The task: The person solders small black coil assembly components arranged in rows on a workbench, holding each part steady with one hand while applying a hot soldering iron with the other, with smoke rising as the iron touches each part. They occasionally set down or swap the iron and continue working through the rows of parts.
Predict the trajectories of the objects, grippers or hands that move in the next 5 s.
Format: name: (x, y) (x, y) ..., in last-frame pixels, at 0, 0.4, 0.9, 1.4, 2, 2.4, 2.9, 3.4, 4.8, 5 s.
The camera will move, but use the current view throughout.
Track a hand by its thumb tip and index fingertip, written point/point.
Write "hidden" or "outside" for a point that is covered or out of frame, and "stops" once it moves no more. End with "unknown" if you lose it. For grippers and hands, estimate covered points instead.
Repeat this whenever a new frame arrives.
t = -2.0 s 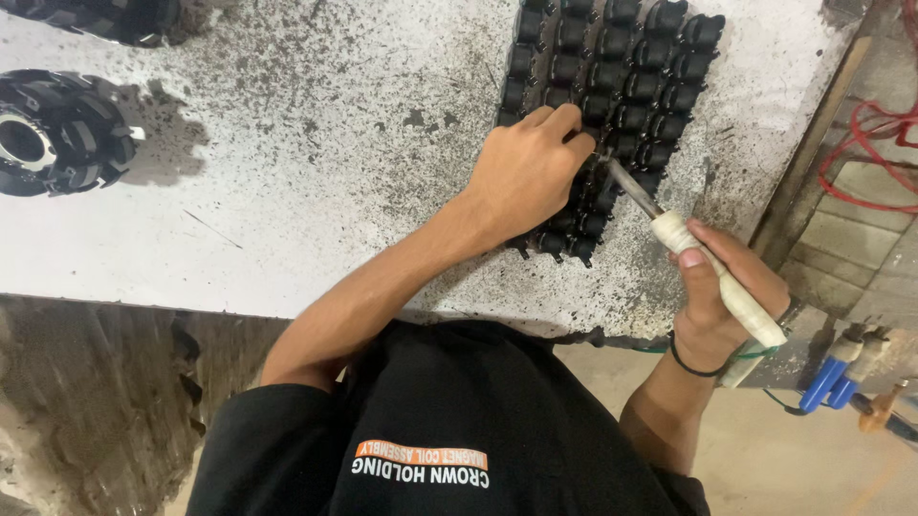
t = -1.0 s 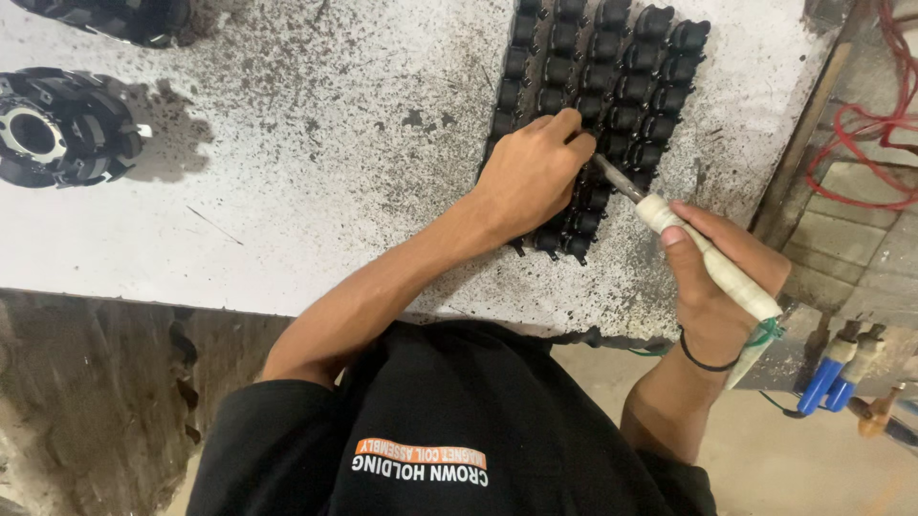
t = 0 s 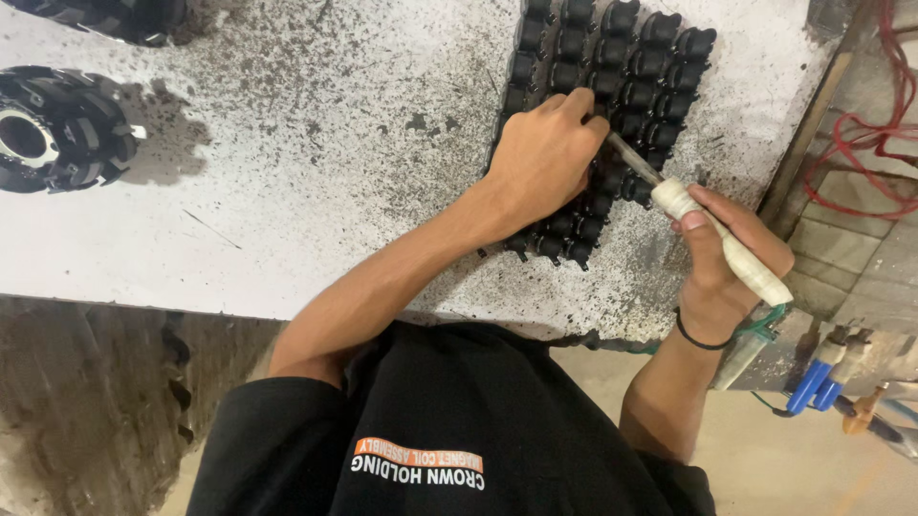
white soldering iron with green cord: (690, 214) (688, 214) (706, 204) (703, 185) (706, 176) (724, 172) (725, 145) (722, 142) (749, 108) (746, 108)
left hand: (575, 156)/(589, 135) (579, 155)/(591, 136) (640, 69)/(691, 28) (580, 117)/(596, 103) (584, 127)/(600, 105) (631, 72)/(659, 41) (588, 79)/(606, 63) (598, 82)/(609, 67) unknown
right hand: (693, 215)/(694, 199) (684, 211)/(694, 196) (722, 214)/(742, 198) (715, 191)/(727, 173) (706, 177)/(714, 153) (738, 178)/(738, 158) (741, 153)/(745, 131) (726, 144)/(731, 120) (765, 109)/(767, 89) (761, 109)/(762, 86)

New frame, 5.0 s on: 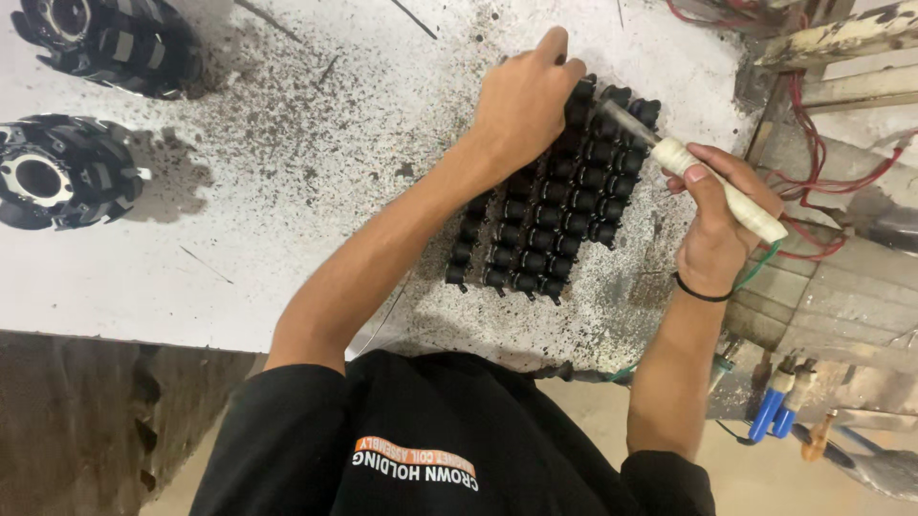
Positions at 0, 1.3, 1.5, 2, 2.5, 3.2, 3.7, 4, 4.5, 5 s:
white soldering iron with green cord: (687, 166) (682, 158) (682, 153) (701, 167) (769, 439) (765, 376) (745, 388) stops
soldering iron with teal collar and yellow cord: (720, 367) (720, 367) (720, 367) (720, 367) (720, 367) (720, 367) (693, 434) (618, 361) (613, 349) (558, 382)
short piece of solder wire: hidden hidden hidden hidden hidden (634, 411) (650, 416) (625, 399) (577, 367) (501, 283)
left hand: (557, 89)/(574, 74) (572, 110)/(579, 102) (574, 108)/(581, 102) (576, 93)/(583, 80) (599, 354)/(617, 351) (628, 411)/(631, 405) (639, 414)/(650, 413) (634, 409)/(644, 405) (547, 354)/(574, 353) (468, 297)/(492, 279)
right hand: (697, 169)/(697, 150) (689, 159)/(690, 141) (685, 155)/(688, 136) (707, 174)/(709, 156) (790, 456)/(782, 438) (769, 415)/(783, 410) (699, 442)/(717, 447) (613, 399)/(641, 397) (633, 396)/(628, 340) (560, 384)/(570, 365)

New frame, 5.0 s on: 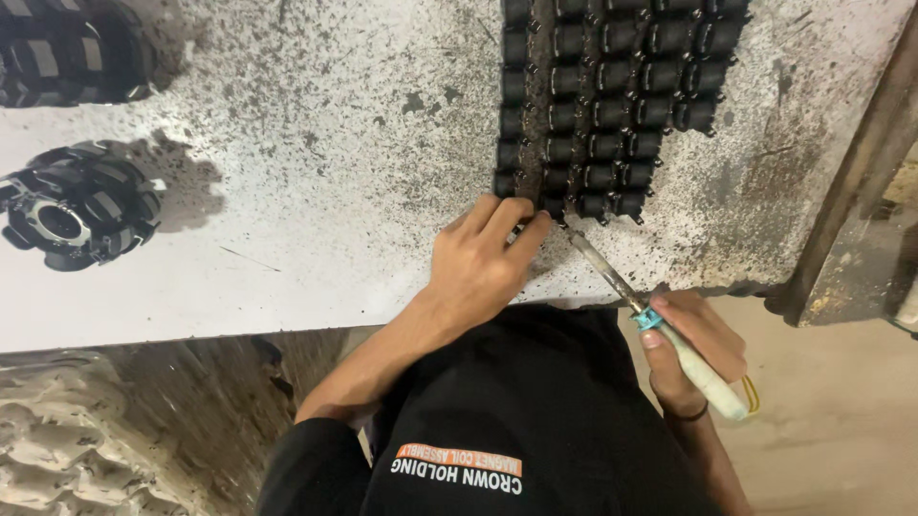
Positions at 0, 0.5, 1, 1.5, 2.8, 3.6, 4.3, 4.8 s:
soldering iron with teal collar and yellow cord: (648, 320) (640, 317) (665, 297) (657, 287) (646, 258) (678, 218) (706, 190) (682, 181)
short piece of solder wire: (555, 221) (550, 205) (544, 186) hidden hidden hidden hidden hidden
left hand: (518, 244)/(543, 218) (540, 251)/(549, 226) (494, 216)/(514, 183) (538, 219)/(551, 191) (554, 195)/(560, 166) (546, 163)/(555, 132) (521, 103)/(539, 52) (556, 128)/(563, 103)
right hand: (650, 327)/(661, 301) (636, 322)/(650, 299) (674, 312)/(697, 286) (655, 294)/(668, 266) (645, 265)/(664, 240) (672, 224)/(686, 191) (715, 206)/(725, 172) (674, 186)/(691, 155)

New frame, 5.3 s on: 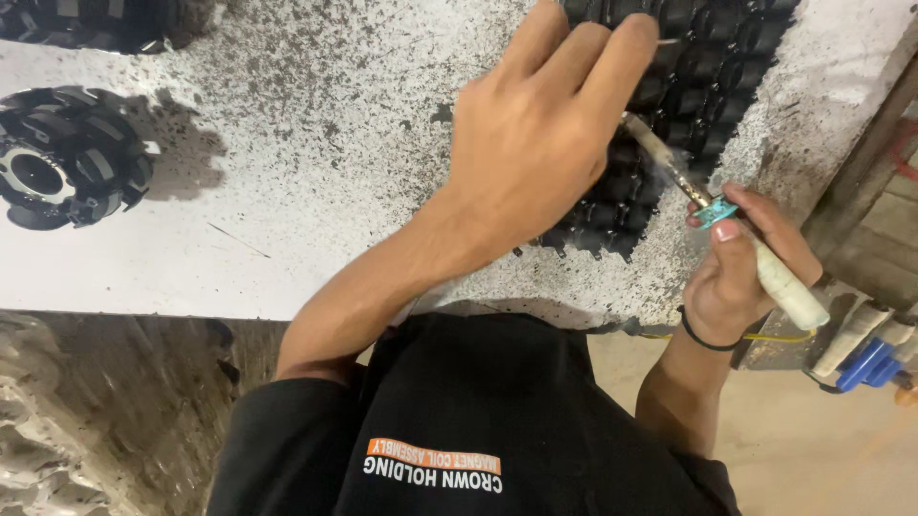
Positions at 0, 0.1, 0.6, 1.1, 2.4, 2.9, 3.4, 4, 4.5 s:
soldering iron with teal collar and yellow cord: (717, 214) (717, 208) (706, 196) (755, 176) (760, 155) (756, 119) (747, 115) (771, 119) (780, 73)
short piece of solder wire: (666, 42) (627, 87) hidden hidden hidden hidden hidden hidden hidden
left hand: (589, 97)/(628, 66) (592, 100)/(622, 58) (589, 133)/(596, 118) (617, 104)/(661, 49) (662, 47)/(675, 31) (594, 48)/(613, 28) (601, 47)/(617, 24) (655, 1)/outside outside
right hand: (729, 227)/(773, 207) (727, 225)/(773, 207) (703, 208)/(729, 181) (769, 189)/(794, 159) (786, 164)/(787, 125) (762, 131)/(779, 92) (751, 126)/(769, 92) (794, 117)/(800, 85) (795, 83)/(804, 43)

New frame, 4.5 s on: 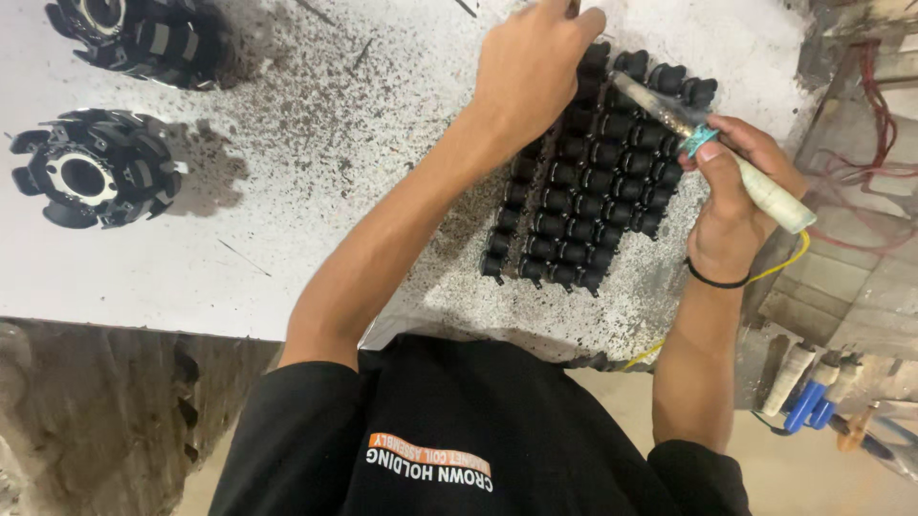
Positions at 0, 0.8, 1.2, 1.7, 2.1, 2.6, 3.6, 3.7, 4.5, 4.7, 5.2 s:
soldering iron with teal collar and yellow cord: (701, 140) (700, 126) (693, 155) (666, 129) (655, 120) (675, 145) (640, 149) (642, 148) (630, 198) (626, 193) (636, 210)
short piece of solder wire: hidden hidden hidden hidden hidden (548, 60) hidden hidden hidden hidden (526, 125)
left hand: (581, 37)/(597, 19) (588, 84)/(605, 55) (531, 80)/(556, 53) (533, 82)/(544, 69) (546, 92)/(553, 73) (521, 84)/(531, 65) (537, 110)/(546, 96) (534, 109)/(542, 95) (521, 143)/(528, 132) (528, 148)/(533, 136) (505, 142)/(512, 126)
right hand: (712, 147)/(716, 121) (715, 133)/(718, 106) (705, 163)/(711, 137) (673, 135)/(677, 108) (664, 131)/(666, 104) (681, 149)/(686, 121) (651, 155)/(654, 126) (654, 152)/(657, 124) (635, 203)/(646, 177) (631, 198)/(640, 175) (647, 215)/(655, 189)

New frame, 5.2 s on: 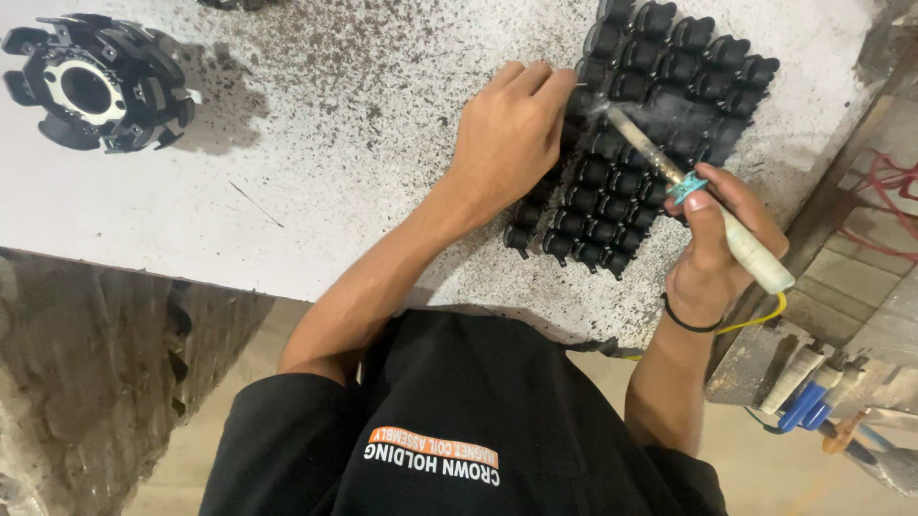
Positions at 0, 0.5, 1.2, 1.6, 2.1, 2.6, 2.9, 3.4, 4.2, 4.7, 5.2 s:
soldering iron with teal collar and yellow cord: (688, 188) (668, 205) (662, 201) (675, 215) (646, 236) (662, 242) (639, 274) (631, 266) (629, 287) (610, 290) (629, 301)
short piece of solder wire: (581, 85) (584, 123) hidden hidden hidden (566, 139) (550, 180) hidden hidden hidden (530, 187)
left hand: (555, 102)/(566, 84) (556, 131)/(567, 118) (558, 144)/(576, 123) (547, 132)/(554, 113) (549, 168)/(562, 151) (551, 154)/(551, 143) (526, 193)/(537, 177) (538, 192)/(542, 182) (511, 197)/(524, 182) (522, 226)/(534, 207) (519, 207)/(518, 193)
right hand: (702, 194)/(711, 168) (674, 212)/(684, 189) (662, 208)/(677, 185) (681, 222)/(688, 198) (650, 242)/(660, 223) (669, 252)/(679, 228) (644, 281)/(656, 254) (639, 273)/(650, 247) (637, 292)/(647, 269) (611, 295)/(624, 279) (633, 305)/(642, 284)

